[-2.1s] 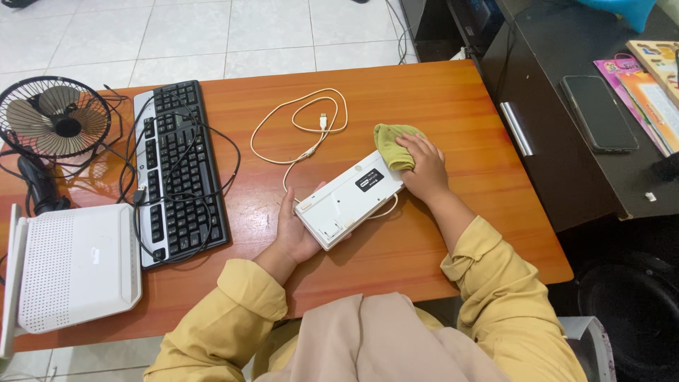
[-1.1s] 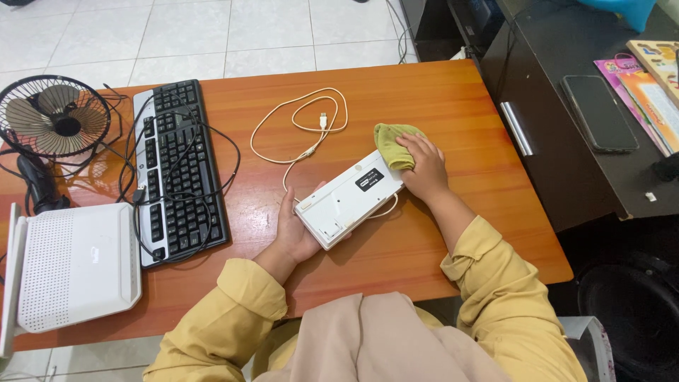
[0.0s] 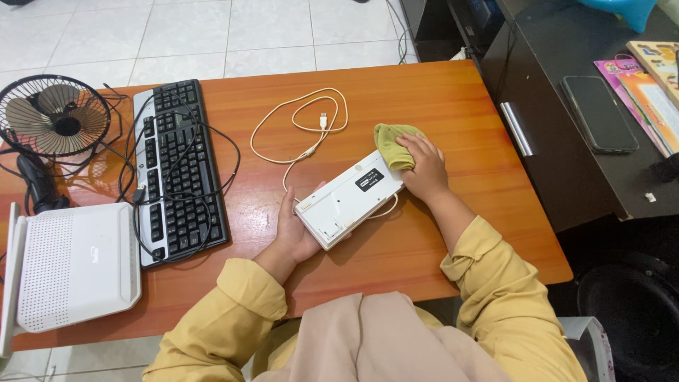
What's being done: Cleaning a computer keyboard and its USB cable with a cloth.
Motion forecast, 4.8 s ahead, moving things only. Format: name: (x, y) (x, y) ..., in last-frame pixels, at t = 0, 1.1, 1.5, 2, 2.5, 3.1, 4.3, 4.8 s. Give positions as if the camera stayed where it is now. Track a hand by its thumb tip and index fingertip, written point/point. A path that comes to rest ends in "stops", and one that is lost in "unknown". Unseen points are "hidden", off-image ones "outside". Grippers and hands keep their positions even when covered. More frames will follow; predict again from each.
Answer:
green cloth: (397, 145) (397, 145) (356, 180) (330, 214) (331, 209) (338, 210) (318, 216) (335, 189)
left hand: (288, 186)/(327, 181) (288, 186)/(327, 180) (294, 187)/(333, 180) (309, 192)/(340, 186) (318, 205)/(342, 195) (319, 206)/(344, 191) (294, 197)/(334, 190) (293, 183)/(339, 183)
right hand: (403, 163)/(398, 139) (401, 162)/(397, 139) (361, 202)/(346, 177) (340, 241)/(320, 212) (342, 258)/(320, 209) (559, 302)/outside (322, 248)/(306, 202) (341, 202)/(324, 173)

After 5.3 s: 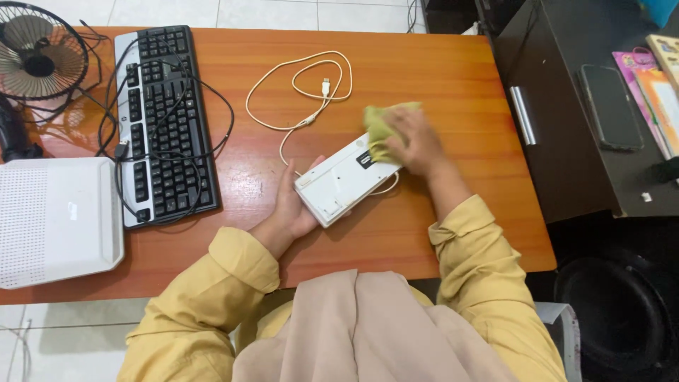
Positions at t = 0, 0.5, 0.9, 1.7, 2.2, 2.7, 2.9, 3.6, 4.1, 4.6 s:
green cloth: (388, 131) (322, 191) (358, 143) (375, 140) stops
left hand: (289, 159)/(325, 154) (283, 160)/(333, 159) (291, 160)/(326, 155) (291, 159)/(327, 154) (291, 161)/(326, 155) (292, 160)/(326, 154) (293, 161)/(326, 155) (294, 163)/(327, 156) (295, 162)/(328, 157) (305, 165)/(328, 151)
right hand: (388, 139)/(387, 113) (328, 232)/(306, 190) (357, 166)/(353, 131) (348, 215)/(343, 208) (342, 212)/(343, 210) (340, 209)/(336, 205) (340, 203)/(327, 198) (337, 215)/(331, 207) (339, 206)/(334, 204) (335, 223)/(338, 200)

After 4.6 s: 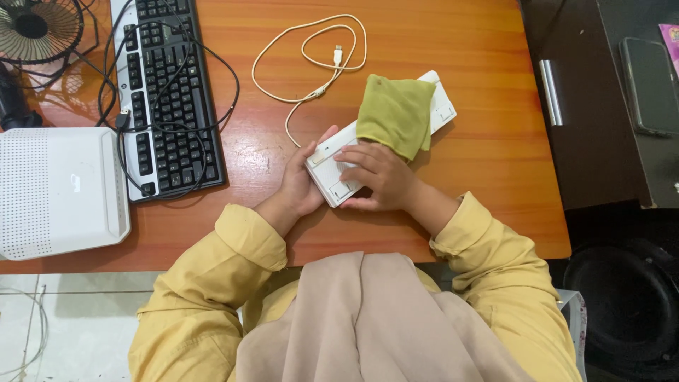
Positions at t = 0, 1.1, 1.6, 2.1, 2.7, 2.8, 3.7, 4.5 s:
green cloth: (396, 115) (396, 115) (396, 115) (396, 115) (350, 144) (351, 143) (372, 125) (371, 128)
left hand: (312, 140)/(337, 125) (310, 139)/(335, 125) (308, 139)/(335, 125) (314, 140)/(338, 125) (313, 144)/(345, 138) (313, 144)/(345, 137) (317, 143)/(342, 129) (314, 143)/(340, 132)
right hand: (343, 203)/(346, 179) (343, 202)/(356, 183) (348, 195)/(353, 184) (375, 148)/(383, 120) (363, 185)/(339, 187) (361, 184)/(340, 187) (374, 157)/(380, 158) (388, 154)/(377, 159)

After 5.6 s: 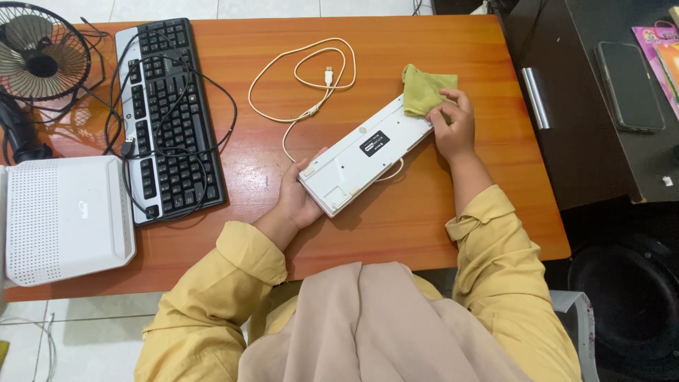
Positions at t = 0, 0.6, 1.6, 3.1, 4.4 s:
white keyboard: (371, 152) (372, 153) (376, 154) (370, 167) (370, 131)
green cloth: (426, 90) (427, 88) (424, 91) (420, 106) (420, 106)
left hand: (307, 160)/(330, 146) (307, 159)/(331, 147) (320, 165)/(339, 156) (289, 198)/(334, 178) (303, 139)/(294, 115)
right hand: (434, 112)/(430, 117) (435, 101)/(427, 115) (445, 97)/(442, 105) (442, 163)/(439, 146) (433, 140)/(458, 125)

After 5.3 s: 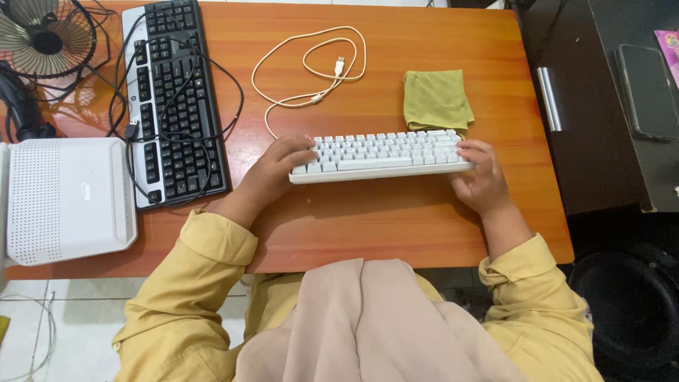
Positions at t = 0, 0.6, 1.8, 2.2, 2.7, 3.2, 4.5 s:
white keyboard: (380, 156) (368, 161) (367, 171) stops
left hand: (298, 173)/(314, 156) (296, 172)/(319, 161) (307, 172)/(317, 159) (303, 177)/(318, 163) (267, 151)/(278, 126) (280, 147)/(287, 137) (275, 143)/(283, 136)
right hand: (449, 168)/(462, 151) (440, 182)/(440, 169) (436, 183)/(444, 142) (435, 188)/(442, 146) (459, 158)/(463, 136) (446, 162)/(446, 140) (446, 161)/(446, 141)

